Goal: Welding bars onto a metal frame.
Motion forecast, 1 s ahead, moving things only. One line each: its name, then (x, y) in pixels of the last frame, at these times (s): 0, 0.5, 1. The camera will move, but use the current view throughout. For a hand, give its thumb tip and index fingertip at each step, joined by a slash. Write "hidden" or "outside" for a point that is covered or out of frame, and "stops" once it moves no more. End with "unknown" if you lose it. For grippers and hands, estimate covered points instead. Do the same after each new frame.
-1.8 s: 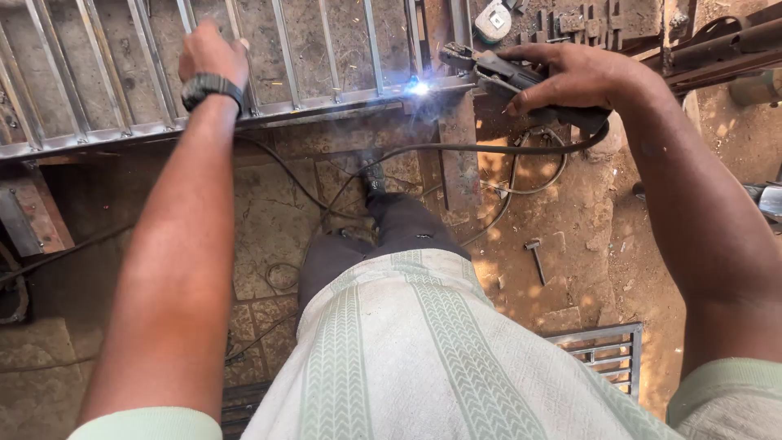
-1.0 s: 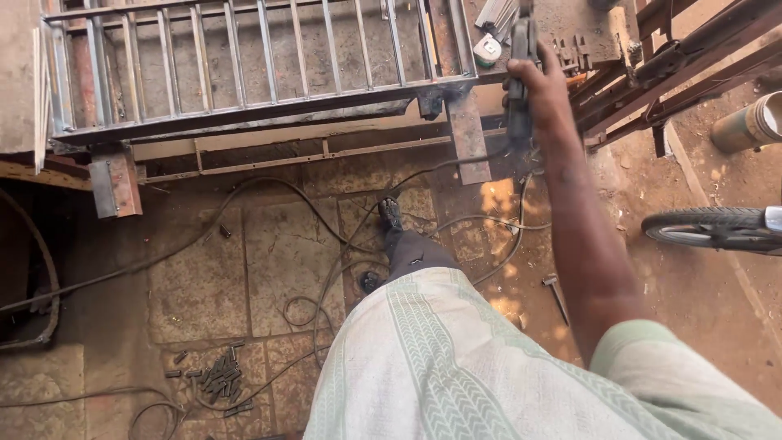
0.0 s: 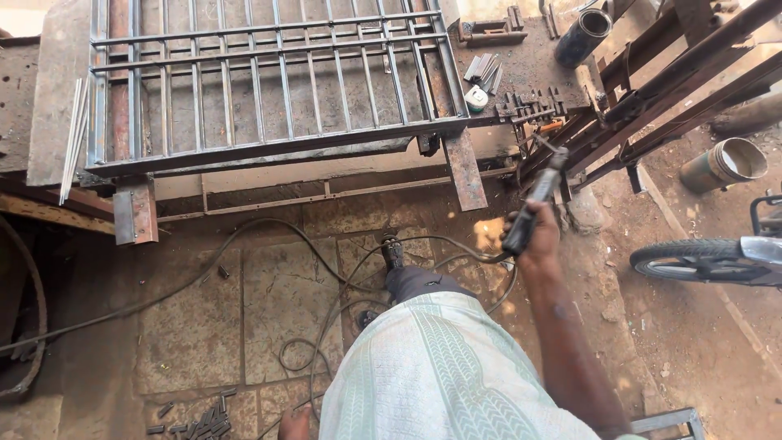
black welding electrode holder: (535, 202) (495, 168) (443, 113)
left hand: (313, 402)/(300, 400) (318, 408)/(299, 408) (349, 407)/(325, 409)
right hand: (531, 204)/(531, 200) (486, 176)/(489, 170) (453, 100)/(434, 115)

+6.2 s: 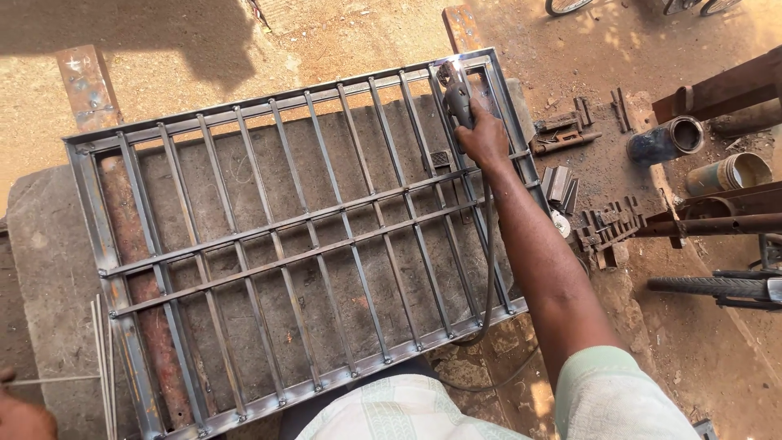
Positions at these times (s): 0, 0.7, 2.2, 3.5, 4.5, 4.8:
black welding electrode holder: (458, 100) (457, 79) (421, 101) (423, 101) (392, 101) (395, 107)
long thin welding rod: hidden (233, 134) (239, 144) (237, 146) (230, 148) (231, 151)
right hand: (462, 131)/(475, 98) (453, 111)/(470, 72) (426, 131)/(438, 98) (427, 131)/(440, 96) (404, 130)/(411, 94) (408, 134)/(413, 99)

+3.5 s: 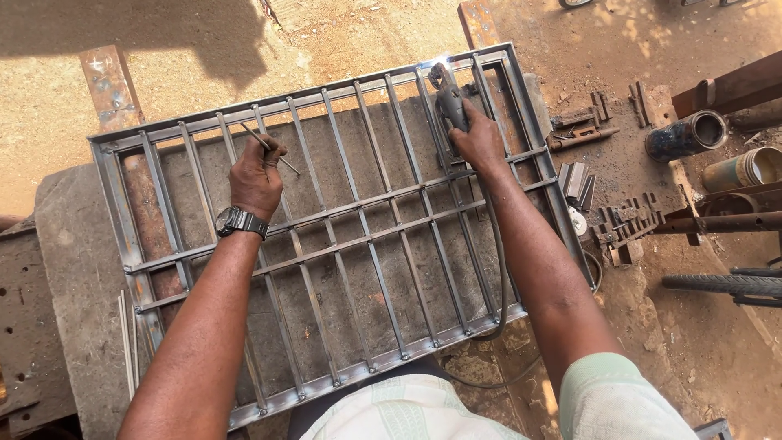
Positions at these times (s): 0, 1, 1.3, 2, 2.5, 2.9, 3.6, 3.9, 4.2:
black welding electrode holder: (451, 101) (421, 102) (423, 107) (424, 108) (426, 107) stops
right hand: (455, 132)/(468, 97) (433, 131)/(441, 95) (436, 135)/(441, 99) (436, 136)/(443, 101) (436, 134)/(445, 101) (437, 136)/(445, 101) (438, 135)/(449, 102) stops

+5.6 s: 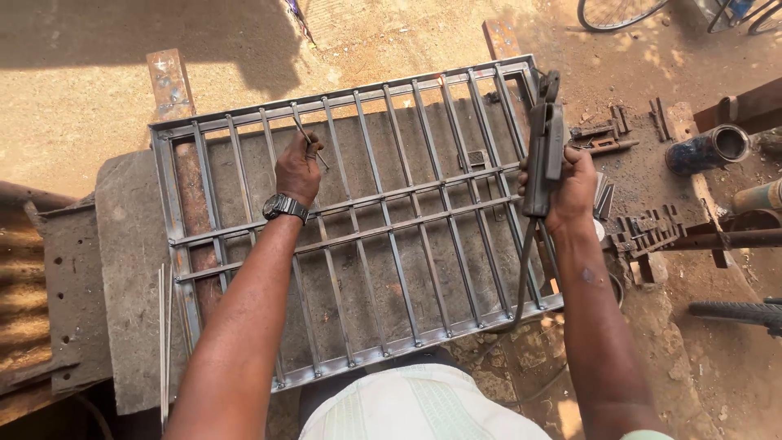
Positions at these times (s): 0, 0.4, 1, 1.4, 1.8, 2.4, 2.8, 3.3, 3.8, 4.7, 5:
black welding electrode holder: (544, 147) (557, 163) (518, 191) (504, 223) (512, 233) (507, 246) (508, 247) (494, 253) (506, 283) (468, 336) (454, 302)
long thin welding rod: (310, 142) (374, 146) (381, 149) (393, 199) (401, 210) (381, 201) (391, 214) (379, 212) (381, 211) (347, 230) (376, 174)
left hand: (312, 144)/(312, 139) (399, 144)/(394, 140) (428, 141)/(410, 153) (428, 195)/(412, 199) (434, 209)/(419, 210) (427, 211)/(409, 209) (442, 221)/(420, 222) (430, 218)/(408, 219) (390, 216)/(357, 219) (252, 275)/(212, 254) (148, 315)/(113, 309)
right hand: (561, 147)/(537, 139) (548, 181)/(541, 169) (509, 212)/(531, 216) (502, 239)/(506, 248) (512, 247)/(517, 260) (503, 274)/(524, 239) (500, 270)/(503, 265) (489, 275)/(507, 247) (514, 297)/(500, 290) (481, 336)/(450, 327) (454, 310)/(449, 287)

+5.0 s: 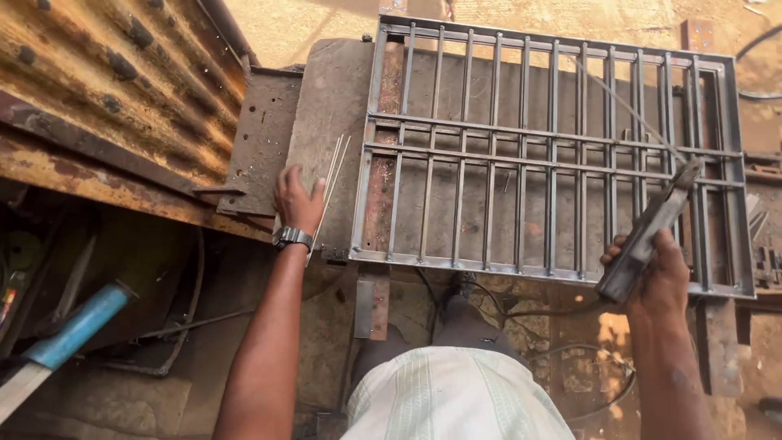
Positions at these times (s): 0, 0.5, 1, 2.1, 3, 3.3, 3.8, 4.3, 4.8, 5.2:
black welding electrode holder: (648, 232) (582, 143) (557, 128) (567, 133) (542, 137) (583, 113) (568, 117) (583, 124) (514, 241) (415, 269)
long thin welding rod: (626, 106) (593, 51) (582, 45) (582, 53) (550, 63) (562, 56) (584, 43) (589, 48) (499, 114) (403, 121)
left hand: (323, 183)/(301, 166) (294, 160)/(267, 166) (299, 144)/(278, 157) (299, 148)/(279, 161) (304, 148)/(286, 162) (303, 148)/(284, 159) (303, 148)/(284, 162) (302, 146)/(283, 159) (319, 153)/(306, 138) (443, 194)/(456, 171)
right hand: (657, 233)/(637, 224) (537, 170)/(592, 144) (519, 148)/(572, 127) (529, 152)/(578, 137) (528, 164)/(569, 126) (546, 119)/(571, 122) (532, 127)/(566, 117) (536, 132)/(582, 129) (526, 241)/(521, 221) (401, 283)/(424, 253)

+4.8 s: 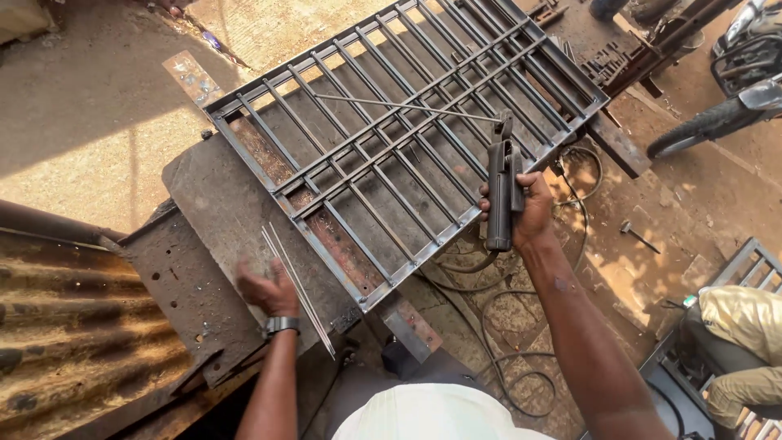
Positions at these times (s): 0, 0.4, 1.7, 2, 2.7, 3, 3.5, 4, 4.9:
black welding electrode holder: (502, 183) (459, 266) (462, 307) (489, 280) (488, 38) (452, 47) (457, 77) (426, 236) (441, 295)
long thin welding rod: (409, 106) (352, 172) (334, 188) (459, 164) (425, 48) (411, 0) outside (286, 164) (309, 169)
left hand: (277, 256)/(252, 255) (434, 196)/(423, 173) (401, 222)/(400, 216) (304, 223)/(292, 219) (254, 245)/(232, 264) (255, 243)/(234, 263) (253, 244)/(230, 262) (395, 188)/(382, 154) (403, 214)/(401, 203)
right hand: (515, 176)/(489, 166) (464, 285)/(449, 249) (475, 303)/(451, 297) (511, 261)/(469, 268) (471, 45)/(486, 39) (439, 78)/(468, 33) (461, 76)/(447, 71) (436, 257)/(421, 232) (436, 312)/(436, 293)

